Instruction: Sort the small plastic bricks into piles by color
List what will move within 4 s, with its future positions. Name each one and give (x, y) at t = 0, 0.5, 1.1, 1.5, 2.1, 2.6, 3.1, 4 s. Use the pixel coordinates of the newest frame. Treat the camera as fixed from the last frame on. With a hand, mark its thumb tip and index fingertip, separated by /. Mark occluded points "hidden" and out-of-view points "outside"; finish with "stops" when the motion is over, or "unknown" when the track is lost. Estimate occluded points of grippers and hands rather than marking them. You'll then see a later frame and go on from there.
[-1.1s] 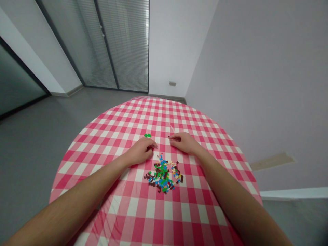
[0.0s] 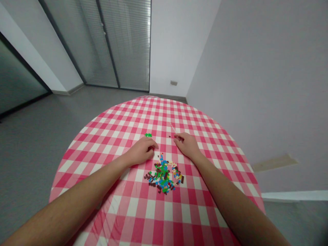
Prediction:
small dark brown brick: (158, 156) (158, 156) (158, 156) (158, 156) (158, 156) (158, 156) (158, 156) (162, 148)
left hand: (151, 150)/(158, 150) (150, 150)/(158, 149) (150, 150)/(158, 149) (151, 150)/(158, 149) (151, 150)/(158, 150) (151, 150)/(158, 150) (158, 156)/(161, 157) (161, 147)/(161, 150)
right hand: (175, 139)/(173, 136) (174, 140)/(172, 139) (176, 140)/(172, 137) (175, 140)/(172, 137) (173, 141)/(169, 138) (174, 139)/(171, 137) (175, 139)/(172, 135) (164, 150)/(161, 150)

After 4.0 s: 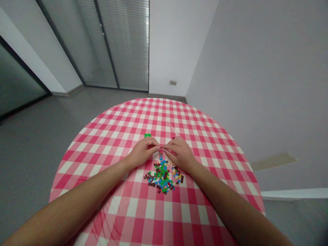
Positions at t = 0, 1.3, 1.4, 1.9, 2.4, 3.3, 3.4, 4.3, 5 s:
small dark brown brick: (161, 148) (162, 149) (161, 150) (178, 137) (175, 139) stops
small blue brick: (161, 156) (161, 156) (161, 156) (161, 156) (161, 156) (162, 157) (162, 157) (161, 146) (161, 147)
left hand: (160, 147)/(161, 150) (162, 150)/(162, 151) (162, 150)/(162, 150) (159, 150)/(162, 151) (157, 154)/(163, 154) (163, 156)/(163, 158) (163, 156)/(163, 158) (160, 146)/(160, 147) (160, 147)/(159, 147)
right hand: (163, 150)/(160, 150) (162, 151)/(161, 149) (162, 150)/(161, 150) (179, 137)/(177, 138) (177, 139)/(175, 139) (179, 136)/(177, 135) (179, 136)/(177, 135) (163, 148)/(160, 148) (162, 149)/(161, 148)

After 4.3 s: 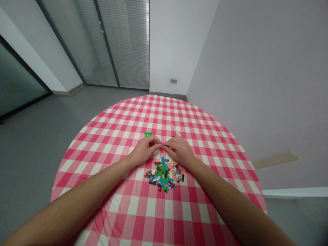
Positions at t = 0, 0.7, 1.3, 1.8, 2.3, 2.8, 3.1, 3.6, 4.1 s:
small blue brick: (162, 144) (161, 146) (164, 143) (164, 143) (163, 138) (164, 137) stops
left hand: (161, 145)/(161, 145) (161, 146)/(159, 145) (158, 144)/(160, 143) (157, 145)/(160, 141) (157, 145)/(160, 144) (155, 147)/(160, 145) (154, 148)/(160, 148) (156, 157)/(162, 160) (158, 163)/(163, 163)
right hand: (163, 147)/(161, 146) (162, 148)/(162, 146) (167, 144)/(165, 146) (167, 147)/(162, 147) (164, 145)/(162, 139) (164, 144)/(163, 140) (165, 143)/(162, 138) (170, 154)/(166, 156) (173, 159)/(169, 162)

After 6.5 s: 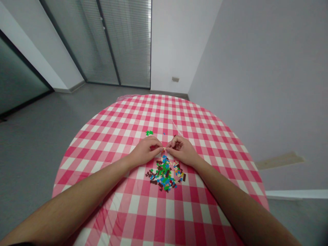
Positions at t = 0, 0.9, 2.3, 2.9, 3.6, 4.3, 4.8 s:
small tan brick: (165, 149) (148, 142) (149, 145) (147, 148) stops
small blue brick: (165, 158) (165, 158) (165, 158) (165, 157) (164, 157) (164, 158) (171, 141)
left hand: (164, 148)/(164, 151) (147, 140)/(146, 143) (150, 144)/(151, 147) (148, 147)/(151, 149) (151, 144)/(152, 147) (143, 130)/(144, 129) (139, 131)/(141, 131)
right hand: (166, 149)/(173, 147) (167, 148)/(172, 148) (167, 149)/(171, 150) (165, 155)/(162, 156) (165, 156)/(162, 157) (166, 158)/(164, 159) (171, 142)/(171, 141)

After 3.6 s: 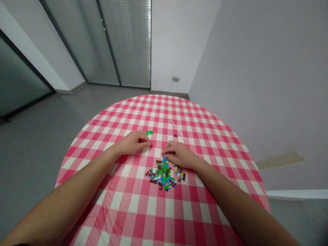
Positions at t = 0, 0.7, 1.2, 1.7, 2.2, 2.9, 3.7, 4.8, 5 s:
small blue brick: (164, 156) (164, 157) (171, 141) (172, 142) (171, 144) (169, 142) (167, 136) (165, 134) (165, 134)
left hand: (151, 144)/(152, 147) (142, 130)/(144, 129) (139, 131)/(141, 131) (140, 131)/(142, 132) (140, 131)/(142, 132) (140, 131)/(142, 132) (140, 131)/(142, 132) (148, 143)/(149, 141) (159, 161)/(162, 164)
right hand: (165, 156)/(161, 157) (166, 157)/(164, 158) (171, 142)/(171, 141) (174, 143)/(170, 139) (175, 147)/(167, 140) (170, 142)/(171, 145) (168, 142)/(165, 139) (174, 152)/(171, 154) (170, 154)/(167, 155)

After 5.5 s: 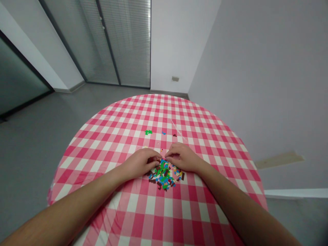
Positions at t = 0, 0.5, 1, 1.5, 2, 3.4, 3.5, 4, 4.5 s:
flat dark brown rectangular brick: (183, 176) (183, 176) (183, 176) (183, 176) (183, 176) (183, 176) (182, 176) (180, 173) (164, 154)
right hand: (167, 157)/(165, 159) (162, 153)/(161, 153) (180, 143)/(177, 139) (183, 143)/(178, 140) (183, 144)/(176, 138) (184, 174)/(179, 174) (187, 179)/(181, 180) (184, 174)/(180, 175) (166, 157)/(165, 155)

